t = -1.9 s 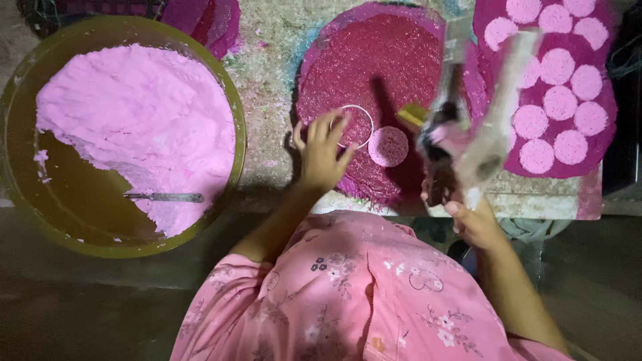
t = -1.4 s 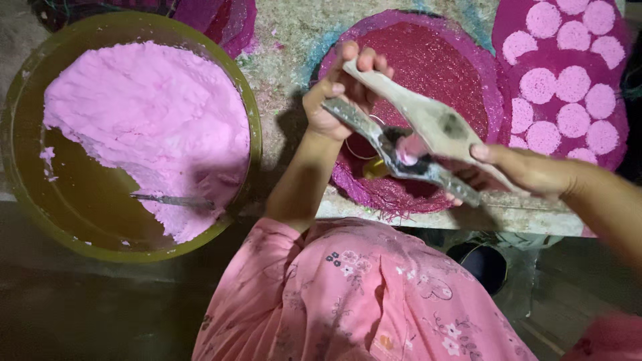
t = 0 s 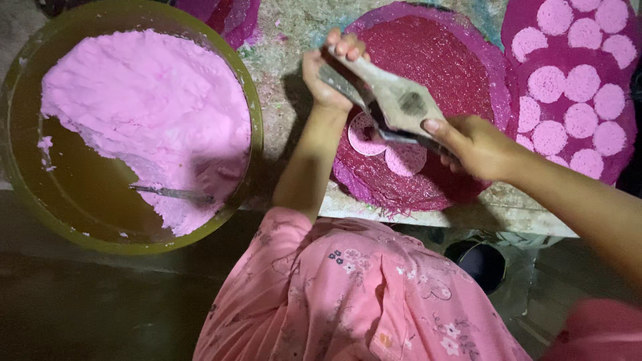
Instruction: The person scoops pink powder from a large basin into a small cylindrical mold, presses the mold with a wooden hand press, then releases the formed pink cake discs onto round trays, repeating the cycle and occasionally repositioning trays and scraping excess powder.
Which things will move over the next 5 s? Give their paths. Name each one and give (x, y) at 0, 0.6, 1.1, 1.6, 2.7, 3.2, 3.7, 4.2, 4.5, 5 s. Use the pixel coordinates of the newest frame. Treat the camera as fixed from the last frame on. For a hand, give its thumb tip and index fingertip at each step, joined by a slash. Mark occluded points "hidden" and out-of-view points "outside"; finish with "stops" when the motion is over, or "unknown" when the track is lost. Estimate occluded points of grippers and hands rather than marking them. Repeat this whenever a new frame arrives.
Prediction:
wooden hand press with brass cylinder: (398, 108) (385, 95) (495, 128) (519, 154) (396, 100) (385, 100) (369, 94) (382, 85) (387, 75) (407, 63)
round red mesh tray: (421, 106) (421, 106) (421, 106) (422, 120) (429, 116) stops
left hand: (316, 39)/(329, 36) (307, 17)/(338, 5) (367, 153)/(366, 86) (339, 95)/(320, 45) (283, 32)/(322, 43) (289, 39)/(314, 57) (271, 21)/(300, 43) (283, 12)/(316, 31) (291, 7)/(331, 19) (343, 112)/(348, 79)
right hand: (426, 122)/(433, 151) (416, 124)/(407, 122) (507, 187)/(467, 155) (531, 204)/(503, 156) (429, 107)/(437, 145) (410, 107)/(430, 128) (395, 104)/(408, 121) (408, 92)/(420, 112) (415, 81)/(423, 108) (439, 78)/(424, 104)

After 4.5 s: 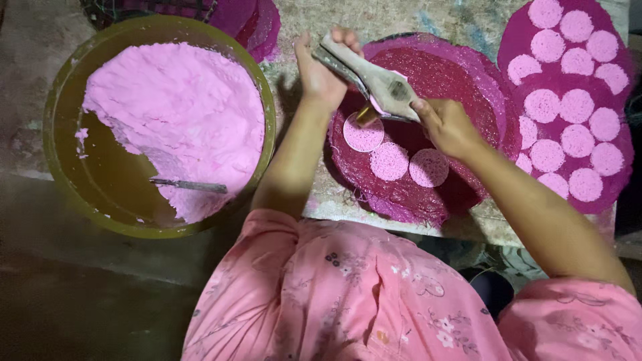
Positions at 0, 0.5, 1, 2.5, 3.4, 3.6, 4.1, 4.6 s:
wooden hand press with brass cylinder: (387, 92) (407, 82) (471, 114) (358, 207) (156, 137) (129, 140) (104, 136) (94, 101)
white ring mold: (363, 131) (369, 132) (368, 132) (381, 65) stops
flat scraping knife: (189, 186) (189, 186) (189, 186) (189, 186) (189, 186) (167, 160) (140, 50) (121, 74)
left hand: (302, 30)/(337, 41) (346, 127)/(352, 96) (361, 150)/(359, 96) (332, 225)/(365, 182) (177, 175)/(191, 163) (154, 171)/(154, 161) (133, 176)/(136, 169) (135, 125)/(139, 121)
right hand: (413, 98)/(423, 125) (436, 96)/(423, 121) (491, 148)/(453, 151) (408, 229)/(417, 172) (195, 59)/(162, 38) (208, 159)/(206, 141) (242, 59)/(244, 62) (203, 92)/(182, 65)

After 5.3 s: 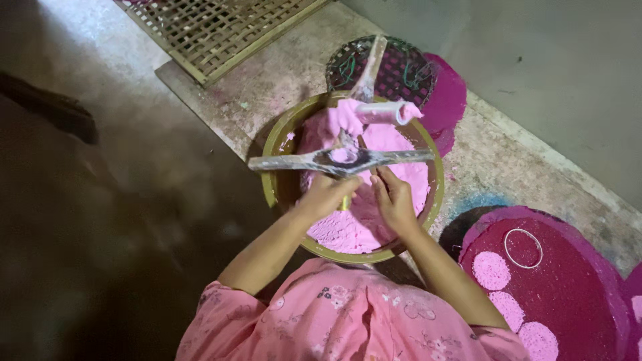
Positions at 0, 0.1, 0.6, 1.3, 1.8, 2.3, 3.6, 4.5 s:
wooden hand press with brass cylinder: (348, 148) (318, 142) (294, 166) (316, 173) (331, 188) (331, 179) (304, 142) (326, 169)
flat scraping knife: (369, 160) (361, 167) (368, 200) (401, 220) (355, 195) (350, 187) (331, 177) (347, 181)
left hand: (358, 178)/(355, 173) (331, 163)/(317, 143) (309, 170)/(279, 144) (325, 188)/(305, 149) (345, 206)/(336, 172) (339, 191)/(336, 158) (314, 150)/(295, 116) (333, 187)/(327, 149)
right hand: (371, 178)/(370, 164) (374, 187)/(367, 167) (383, 215)/(369, 196) (428, 234)/(401, 221) (379, 199)/(365, 186) (373, 194)/(368, 186) (351, 193)/(339, 169) (365, 190)/(363, 181)

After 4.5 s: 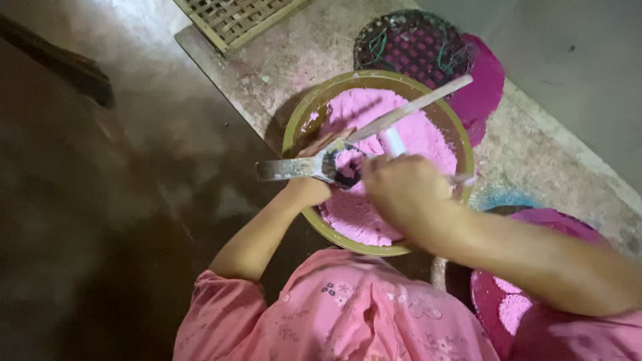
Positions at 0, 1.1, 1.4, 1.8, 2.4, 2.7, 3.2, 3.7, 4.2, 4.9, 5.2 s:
wooden hand press with brass cylinder: (346, 155) (298, 105) (338, 137) (458, 264) (544, 341) outside outside outside (555, 345) (536, 292) (555, 301)
white ring mold: (543, 255) (543, 255) (543, 255) (543, 255) (543, 255) (543, 255) (543, 255) (495, 296) stops
flat scraping knife: (369, 170) (341, 173) (335, 181) (327, 191) (316, 204) stops
round red mesh tray: (547, 286) (547, 286) (547, 286) (547, 286) (547, 286) (539, 323) (542, 324) (556, 322) stops
left hand: (352, 175)/(350, 134) (302, 124)/(294, 107) (337, 177)/(342, 169) (420, 277)/(426, 251) (506, 337)/(517, 319) (524, 247)/(518, 222) (456, 289)/(452, 245) (463, 307)/(480, 302) (534, 251)/(582, 251) (503, 202)/(508, 211) (519, 210)/(530, 221)
right hand: (387, 181)/(386, 172) (362, 189)/(349, 166) (407, 159)/(404, 114) (533, 309)/(556, 260) outside/(536, 353) outside outside outside outside (565, 329)/outside (576, 335)/outside

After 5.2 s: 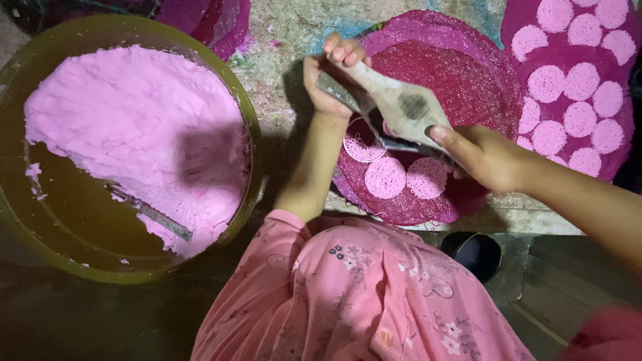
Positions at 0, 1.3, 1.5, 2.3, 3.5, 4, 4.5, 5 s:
wooden hand press with brass cylinder: (401, 112) (380, 117) (447, 127) (526, 145) (402, 63) (383, 55) (398, 48) (417, 57)
white ring mold: (364, 140) (364, 140) (364, 140) (381, 93) stops
left hand: (312, 45)/(326, 50) (296, 34)/(324, 27) (356, 138)/(349, 84) (380, 123)/(379, 45) outside/(331, 10) outside outside (359, 26)/(356, 11)
right hand: (433, 130)/(446, 164) (421, 154)/(405, 144) (477, 186)/(433, 160) (527, 205)/(489, 171) (428, 74)/(445, 104) (410, 70)/(423, 93) (424, 59)/(434, 78) (455, 94)/(434, 94)

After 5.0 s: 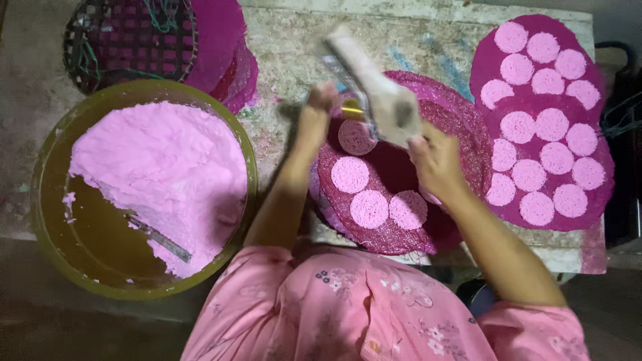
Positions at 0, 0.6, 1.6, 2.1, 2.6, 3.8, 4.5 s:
wooden hand press with brass cylinder: (383, 107) (537, 193) (320, 314) (222, 304) (86, 213) (48, 216) (114, 204)
white ring mold: (357, 135) (375, 129) (387, 158) stops
flat scraping knife: (159, 238) (159, 238) (159, 238) (159, 238) (159, 238) (204, 212) (89, 224)
left hand: (335, 86)/(335, 74) (387, 150)/(360, 91) (319, 325)/(322, 301) (193, 278)/(205, 265) (123, 241)/(137, 227) (81, 212)/(36, 207) (131, 206)/(109, 178)
right hand: (414, 135)/(404, 137) (541, 238)/(503, 215) (370, 320)/(370, 263) (242, 306)/(260, 279) (121, 151)/(63, 137) (225, 199)/(205, 198) (126, 210)/(97, 201)

